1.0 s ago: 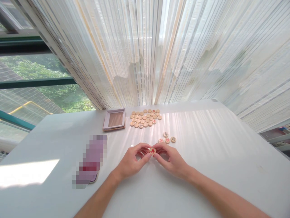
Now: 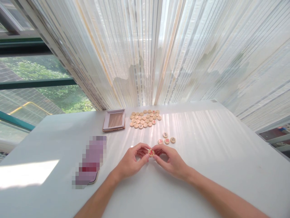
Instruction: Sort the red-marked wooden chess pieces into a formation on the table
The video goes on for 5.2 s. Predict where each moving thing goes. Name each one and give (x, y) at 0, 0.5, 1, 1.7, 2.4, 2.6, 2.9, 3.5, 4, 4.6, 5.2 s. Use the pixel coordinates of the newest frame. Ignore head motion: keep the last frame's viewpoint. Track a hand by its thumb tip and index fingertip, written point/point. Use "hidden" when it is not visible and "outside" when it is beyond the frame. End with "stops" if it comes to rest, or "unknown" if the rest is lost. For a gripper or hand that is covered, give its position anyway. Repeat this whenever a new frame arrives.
left hand: (151, 154)/(151, 150) (153, 157)/(152, 151) (153, 160)/(155, 155) (150, 153)/(153, 151) (149, 151)/(151, 152) (151, 156)/(152, 150) (152, 158)/(152, 151) (153, 160)/(155, 155) (154, 159)/(154, 153) (150, 158)/(152, 153) (151, 158)/(153, 153)

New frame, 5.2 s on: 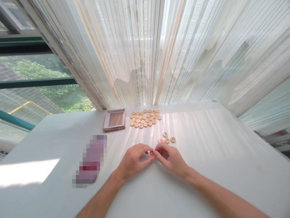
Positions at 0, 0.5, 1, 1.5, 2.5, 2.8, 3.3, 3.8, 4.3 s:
round wooden chess piece with red character: (152, 153) (156, 148) (163, 151) (164, 150) (164, 149) stops
left hand: (151, 157)/(153, 153) (154, 153)/(158, 149) (163, 154)/(164, 153) (162, 153)/(165, 150) (161, 152)/(165, 150) (159, 152)/(163, 150) (145, 143)/(148, 142) stops
right hand: (155, 152)/(154, 155) (179, 124)/(177, 125) (175, 127)/(172, 128) (174, 129)/(171, 130) (174, 128)/(171, 129) (174, 128)/(171, 129) (175, 125)/(172, 125) (158, 111)/(156, 110) (155, 109)/(153, 109)

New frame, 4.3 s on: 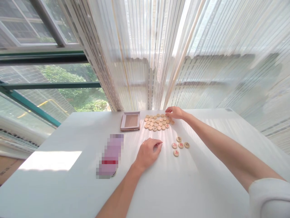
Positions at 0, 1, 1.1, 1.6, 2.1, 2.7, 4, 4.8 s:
round wooden chess piece with red character: (167, 114) (172, 123) (174, 135) (165, 143) (162, 137) (159, 131) stops
round wooden chess piece with black character: (155, 128) (155, 128) (155, 128) (155, 128) (155, 128) hidden (172, 155) (169, 153)
left hand: (160, 145)/(162, 144) (161, 146)/(164, 145) (162, 146)/(165, 146) (161, 141)/(161, 140) (152, 141)/(154, 139) (143, 138)/(151, 131) (172, 153)/(170, 153) (171, 156)/(169, 150)
right hand: (167, 114)/(165, 114) (177, 128)/(174, 124) (176, 138)/(173, 133) (167, 145)/(165, 143) (160, 134)/(159, 134) (159, 160)/(155, 163) (174, 160)/(171, 153) (176, 158)/(172, 150)

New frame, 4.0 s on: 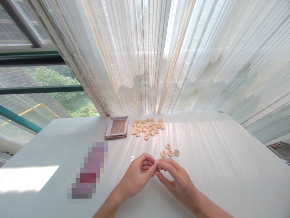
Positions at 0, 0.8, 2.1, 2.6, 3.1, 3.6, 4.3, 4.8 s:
round wooden chess piece with black character: (159, 167) (156, 165) (158, 167) (159, 170) (160, 173) (157, 168) (157, 169) (155, 173)
left hand: (157, 165)/(156, 164) (156, 169)/(156, 161) (157, 171)/(158, 163) (158, 176)/(160, 167) (160, 179)/(162, 170) (157, 174)/(157, 164) (155, 169)/(155, 166) (154, 166)/(153, 169)
right hand: (160, 173)/(156, 166) (162, 171)/(157, 162) (164, 170)/(159, 165) (161, 173)/(160, 170) (163, 169)/(163, 173) (163, 171)/(158, 166) (161, 175)/(156, 168) (160, 177)/(155, 170)

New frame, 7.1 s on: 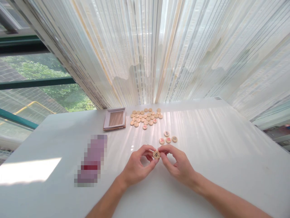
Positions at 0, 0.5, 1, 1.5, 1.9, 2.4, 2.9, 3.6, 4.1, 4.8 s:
left hand: (157, 160)/(157, 151) (153, 156)/(154, 151) (155, 156)/(153, 154) (150, 150)/(154, 151) (154, 155)/(154, 150) (156, 156)/(155, 149) (158, 159)/(157, 150) (158, 159)/(157, 149) (160, 161)/(160, 154) (159, 162)/(160, 154)
right hand: (162, 155)/(158, 153) (160, 158)/(156, 153) (158, 161)/(155, 157) (160, 157)/(156, 153) (161, 157)/(156, 153) (161, 156)/(157, 150) (162, 157)/(158, 152) (163, 155)/(159, 152) (160, 158)/(161, 155) (163, 154)/(162, 156)

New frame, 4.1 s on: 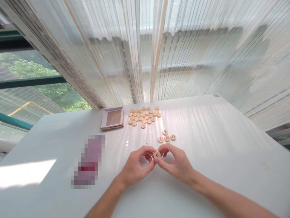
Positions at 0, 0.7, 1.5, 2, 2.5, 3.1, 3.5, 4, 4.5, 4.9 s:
round wooden chess piece with black character: (157, 155) (157, 156) (155, 152) (173, 146) (170, 148) stops
left hand: (157, 161)/(157, 153) (157, 161)/(157, 153) (153, 156)/(154, 149) (151, 152)/(152, 148) (151, 152)/(153, 151) (157, 161)/(165, 151) (157, 161)/(165, 151) (155, 158)/(161, 148) (150, 144)/(152, 143) (150, 146)/(152, 144)
right hand: (157, 158)/(158, 155) (160, 153)/(159, 156) (158, 157)/(153, 155) (174, 148)/(173, 145) (171, 147)/(170, 149) (173, 152)/(171, 150) (172, 150)/(171, 149) (172, 151)/(170, 149) (177, 141)/(171, 137) (175, 144)/(167, 140)

